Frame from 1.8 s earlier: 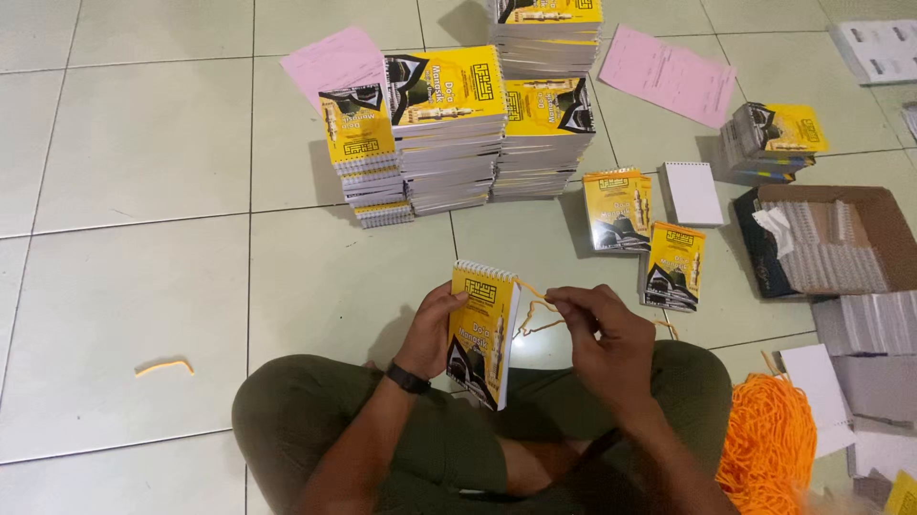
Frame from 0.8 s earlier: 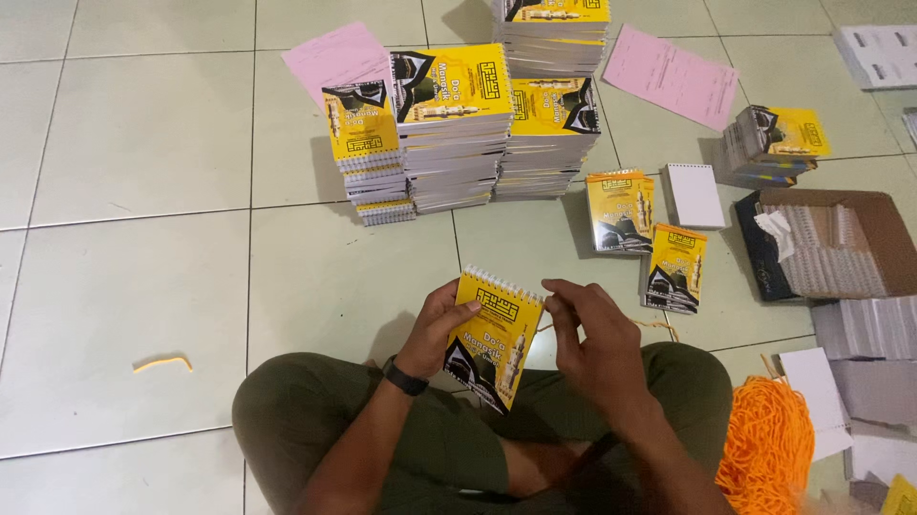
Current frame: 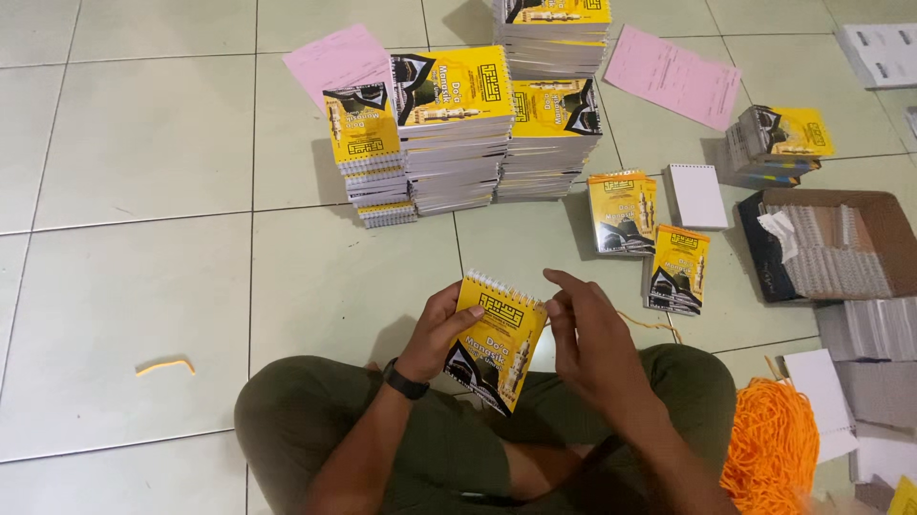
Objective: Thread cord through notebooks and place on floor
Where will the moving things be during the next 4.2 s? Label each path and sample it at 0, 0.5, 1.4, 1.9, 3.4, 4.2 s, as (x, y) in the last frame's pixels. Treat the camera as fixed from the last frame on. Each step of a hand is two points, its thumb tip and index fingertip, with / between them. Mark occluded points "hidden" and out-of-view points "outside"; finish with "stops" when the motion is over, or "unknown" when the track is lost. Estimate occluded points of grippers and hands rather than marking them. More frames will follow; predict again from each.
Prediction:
left hand: (483, 308)/(494, 302) (480, 307)/(489, 299) (481, 306)/(492, 297) (481, 307)/(492, 301) (484, 312)/(494, 304) (485, 294)/(507, 287)
right hand: (556, 304)/(550, 273) (563, 311)/(561, 277) (570, 313)/(560, 274) (557, 313)/(553, 277) (561, 320)/(558, 320) (530, 326)/(537, 279)

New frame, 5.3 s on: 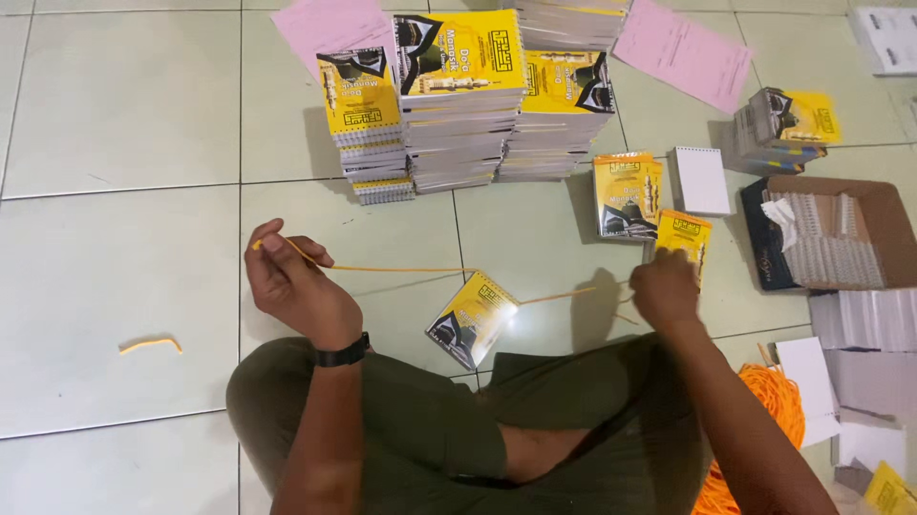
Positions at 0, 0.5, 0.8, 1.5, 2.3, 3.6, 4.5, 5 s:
orange cord: (430, 270) (482, 290) (485, 284) (473, 284) (503, 296) (489, 286) (500, 301) (499, 296)
left hand: (266, 237)/(277, 225) (476, 271)/(488, 266) (487, 273)/(501, 272) (456, 258)/(471, 256) (486, 280)/(498, 290) (505, 290)/(518, 312) (496, 287)/(499, 284) (495, 284)/(498, 278)
right hand: (643, 287)/(645, 283) (510, 262)/(503, 224) (501, 296)/(503, 253) (523, 318)/(513, 314) (523, 292)/(511, 279) (507, 291)/(511, 286) (510, 280)/(505, 285) (501, 283)/(500, 284)

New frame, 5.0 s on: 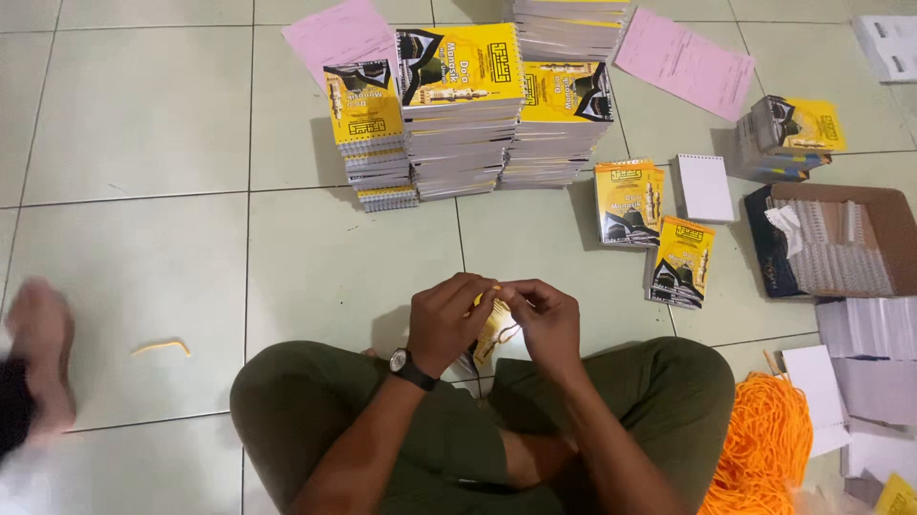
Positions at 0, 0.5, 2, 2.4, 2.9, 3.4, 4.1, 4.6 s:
left hand: (493, 289)/(496, 283) (501, 296)/(508, 290) (450, 268)/(447, 272) (500, 300)/(509, 281) (493, 315)/(501, 312) (496, 304)/(497, 305) (492, 296)/(498, 298) (503, 312)/(504, 316)
right hand: (500, 288)/(499, 289) (514, 289)/(502, 293) (515, 302)/(507, 299) (508, 298)/(502, 303) (523, 311)/(510, 309) (511, 317)/(504, 322) (504, 314)/(503, 296) (505, 316)/(497, 308)

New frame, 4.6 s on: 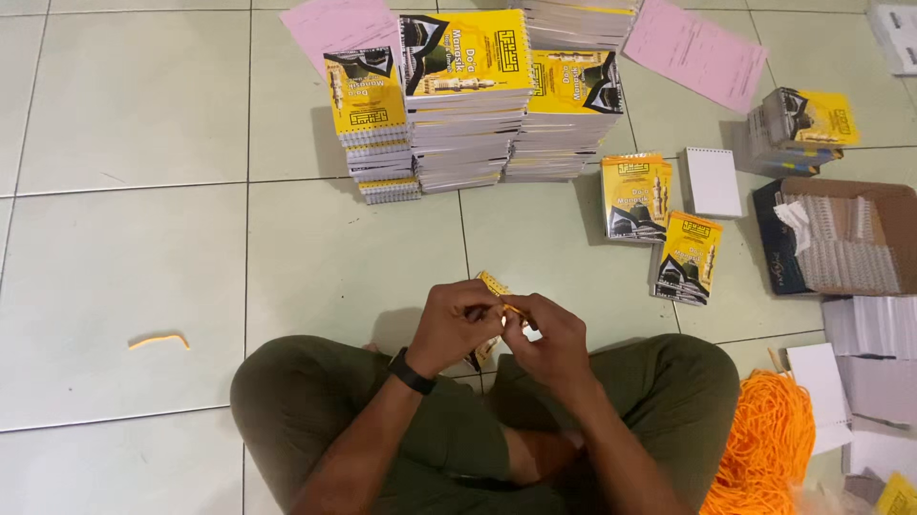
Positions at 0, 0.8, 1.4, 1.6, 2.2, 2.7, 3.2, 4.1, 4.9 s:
yellow spiral notebook: (486, 322) (486, 322) (486, 322) (486, 322) (493, 329) (581, 493) (521, 427) (544, 414) (578, 370)
orange cord: (506, 308) (503, 307) (509, 310) (507, 324) (626, 268) (604, 330) (568, 291) (530, 315) (565, 304)
left hand: (508, 309)/(509, 312) (493, 297)/(496, 301) (504, 321)/(506, 315) (508, 329)/(507, 327) (502, 311)/(473, 272) (530, 396)/(532, 407) (524, 378)/(516, 399) (529, 341)/(533, 357) (516, 285)/(510, 269)
right hand: (510, 312)/(502, 304) (512, 306)/(504, 314) (515, 305)/(512, 332) (518, 306)/(520, 333) (754, 235)/(732, 235) (612, 253)/(608, 256) (613, 165)/(610, 172) (517, 281)/(517, 293) (610, 321)/(594, 327)

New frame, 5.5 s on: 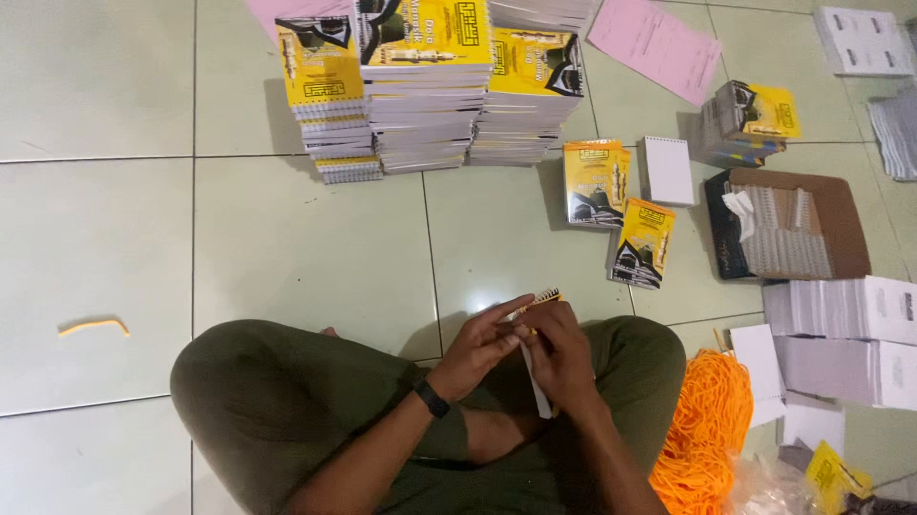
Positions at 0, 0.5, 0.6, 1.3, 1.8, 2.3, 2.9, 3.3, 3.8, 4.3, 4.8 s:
yellow spiral notebook: (539, 351) (522, 359) (522, 360) (525, 365) (530, 362) (527, 356) (544, 318) (540, 305) (510, 287) (503, 337) (550, 275)
orange cord: (533, 318) (511, 315) (509, 316) (518, 311) (519, 308) (508, 304) (512, 286) (508, 280) (479, 270) (502, 287) (526, 237)
left hand: (522, 337)/(529, 297) (508, 312)/(522, 289) (509, 308)/(524, 285) (508, 317)/(517, 315) (515, 313)/(521, 315) (503, 308)/(504, 313) (493, 300)/(490, 299) (500, 296)/(494, 276) (476, 278)/(471, 265) (489, 291)/(500, 267) (486, 281)/(454, 235)
right hand: (520, 326)/(513, 322) (524, 322)/(521, 320) (523, 320)/(516, 321) (530, 316)/(527, 322) (530, 312)/(527, 315) (522, 306)/(514, 302) (490, 313)/(497, 308) (493, 316)/(497, 324) (495, 323)/(509, 293) (509, 326)/(506, 295) (588, 283)/(589, 265)

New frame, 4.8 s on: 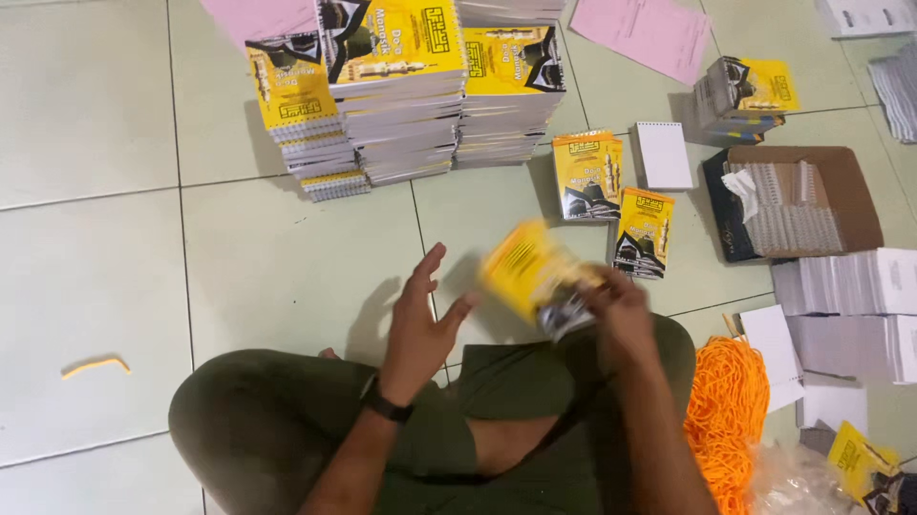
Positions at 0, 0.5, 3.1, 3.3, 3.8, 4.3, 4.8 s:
yellow spiral notebook: (542, 280) (660, 226) (693, 225) stops
orange cord: (509, 248) (671, 185) (678, 188) (678, 188) (678, 188) (678, 188) hidden
yellow spiral notebook: hidden hidden (461, 327) (528, 405) (542, 368) (514, 356) (608, 365)
bundle of orange cords: (724, 418) (724, 418) (724, 418) (724, 418) (725, 429) (741, 364) (682, 286)
orange cord: hidden hidden hidden hidden (570, 285) (607, 296) hidden
left hand: (472, 295)/(438, 250) (429, 272)/(419, 254) (449, 271)/(465, 257) (554, 317)/(570, 268) (561, 267)/(589, 266) (542, 276)/(513, 223) (643, 294)/(611, 240)
right hand: (582, 285)/(582, 266) (689, 273)/(680, 266) unknown

